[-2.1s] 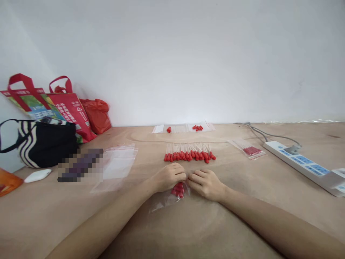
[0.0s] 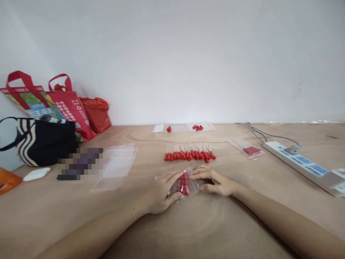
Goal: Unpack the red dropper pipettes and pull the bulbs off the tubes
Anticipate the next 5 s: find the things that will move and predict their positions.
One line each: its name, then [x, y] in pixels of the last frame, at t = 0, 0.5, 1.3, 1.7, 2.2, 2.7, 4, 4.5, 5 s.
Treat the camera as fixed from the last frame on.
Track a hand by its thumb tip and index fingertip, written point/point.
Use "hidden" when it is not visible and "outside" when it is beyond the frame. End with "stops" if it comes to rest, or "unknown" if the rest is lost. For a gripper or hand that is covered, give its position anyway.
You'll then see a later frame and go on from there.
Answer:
clear zip bag: [178, 186] [180, 184] [180, 186] [181, 184] [182, 183] [181, 183] [171, 190] [170, 190] [162, 190]
bunch of red dropper pipettes: [183, 184] [185, 181] [185, 182] [186, 179] [190, 178] [193, 174] [190, 147] [185, 152] hidden
left hand: [180, 195]/[184, 174] [181, 188]/[186, 174] [180, 184]/[184, 175] [179, 185]/[183, 173] [179, 184]/[182, 172] [177, 184]/[181, 171] [177, 195]/[184, 179] [175, 186]/[179, 171] [160, 144]/[158, 139]
right hand: [200, 189]/[189, 180] [191, 186]/[186, 174] [188, 194]/[186, 183] [190, 190]/[186, 176] [195, 185]/[187, 175] [194, 177]/[192, 173] [191, 147]/[186, 145] [185, 152]/[181, 150] [182, 153]/[182, 153]

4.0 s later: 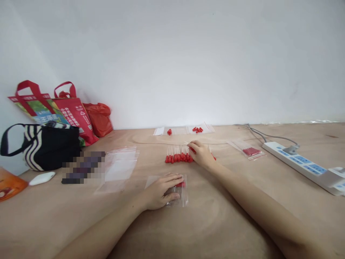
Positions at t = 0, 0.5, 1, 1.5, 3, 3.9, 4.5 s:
clear zip bag: [172, 191] [171, 192] [164, 191] [164, 191] [164, 191] [164, 191] [171, 194]
bunch of red dropper pipettes: [191, 149] [186, 155] hidden hidden hidden hidden hidden
red dropper pipette: hidden hidden [155, 140] [159, 148] [162, 156] stops
left hand: [179, 197]/[186, 180] [176, 187]/[180, 173] [161, 146]/[159, 142] [158, 136]/[158, 135] [165, 153]/[162, 157] [161, 162]/[161, 156] [172, 196]/[177, 179]
right hand: [192, 149]/[187, 147] [186, 154]/[182, 152] [183, 155]/[183, 155] [186, 157]/[185, 153] [195, 157]/[192, 155] [185, 185]/[183, 185] [180, 190]/[181, 187]

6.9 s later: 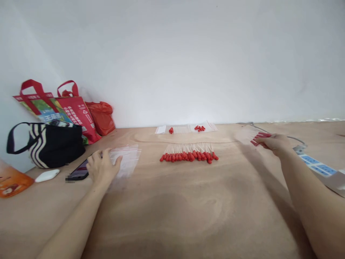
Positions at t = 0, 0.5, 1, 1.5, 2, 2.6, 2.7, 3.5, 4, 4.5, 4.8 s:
clear zip bag: [120, 171] [113, 174] hidden hidden hidden hidden hidden hidden hidden hidden hidden
clear zip bag: [253, 137] [182, 187] [187, 186] [183, 190] stops
bunch of red dropper pipettes: [259, 140] [191, 182] [190, 188] [190, 189] stops
left hand: [120, 156]/[111, 151] [157, 167]/[158, 164] [190, 185]/[194, 178] [194, 183]/[200, 180] stops
right hand: [253, 135]/[256, 135] [189, 175]/[185, 174] [197, 179]/[194, 174] [197, 186]/[193, 175] [196, 189]/[194, 174] [197, 182]/[193, 173] [198, 183]/[193, 174] [198, 186]/[194, 171] stops

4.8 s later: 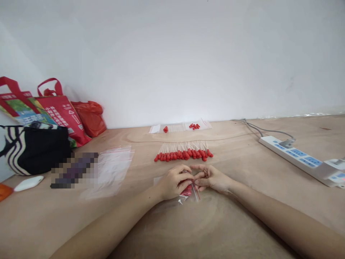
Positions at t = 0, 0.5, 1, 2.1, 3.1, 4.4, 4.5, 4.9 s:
clear zip bag: [180, 191] [180, 192] [180, 191] [175, 195] [169, 198] [181, 182] stops
bunch of red dropper pipettes: [186, 191] [186, 191] [186, 191] [182, 193] [180, 194] [186, 183] stops
left hand: [190, 181]/[195, 181] [190, 182]/[195, 181] [191, 182]/[196, 183] [189, 185]/[185, 188] [185, 183]/[182, 187] [179, 188]/[183, 175] stops
right hand: [195, 185]/[189, 168] [197, 188]/[190, 168] [193, 187]/[190, 171] [195, 189]/[197, 193] [192, 195]/[196, 197] [197, 177]/[192, 179] [196, 178]/[192, 180] [195, 193]/[192, 181]

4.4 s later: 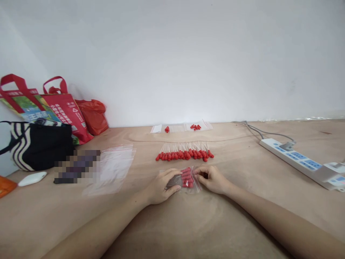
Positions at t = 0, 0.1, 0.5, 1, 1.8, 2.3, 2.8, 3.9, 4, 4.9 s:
bunch of red dropper pipettes: [187, 182] [187, 182] [187, 183] [186, 182] [197, 175] [224, 146] [209, 148] [210, 151] [210, 150] hidden
few red dropper pipettes: [185, 172] [186, 172] [186, 173] [185, 173] [186, 173] [184, 174] [184, 174] [184, 174] [184, 174] [188, 179]
right hand: [197, 177]/[193, 178] [197, 178]/[192, 180] [195, 192]/[193, 180] [190, 192]/[190, 180] [199, 181]/[198, 176] [229, 148]/[228, 146] [209, 150]/[208, 147] [215, 146]/[213, 149] [216, 146]/[214, 148] [191, 185]/[197, 179]

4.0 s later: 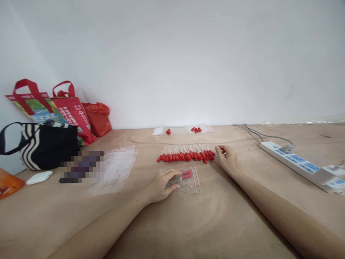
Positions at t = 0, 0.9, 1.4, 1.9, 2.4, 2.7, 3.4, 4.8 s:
clear zip bag: [183, 181] [184, 184] [174, 178] [163, 181] [120, 168] [113, 168] stops
few red dropper pipettes: [185, 175] [188, 180] [196, 168] [187, 137] [161, 158] [160, 159] [158, 156] hidden
left hand: [179, 186]/[182, 174] [180, 191]/[184, 176] [167, 187]/[174, 176] [159, 175]/[158, 168] [123, 160]/[119, 163] [108, 164]/[106, 159] [139, 157]/[139, 153] [154, 152]/[152, 156]
right hand: [216, 148]/[215, 151] [192, 186]/[197, 180] [202, 169]/[202, 164] [191, 139]/[191, 133] [163, 157]/[159, 156] [162, 160]/[160, 160] [172, 177]/[170, 177] [200, 179]/[194, 172]

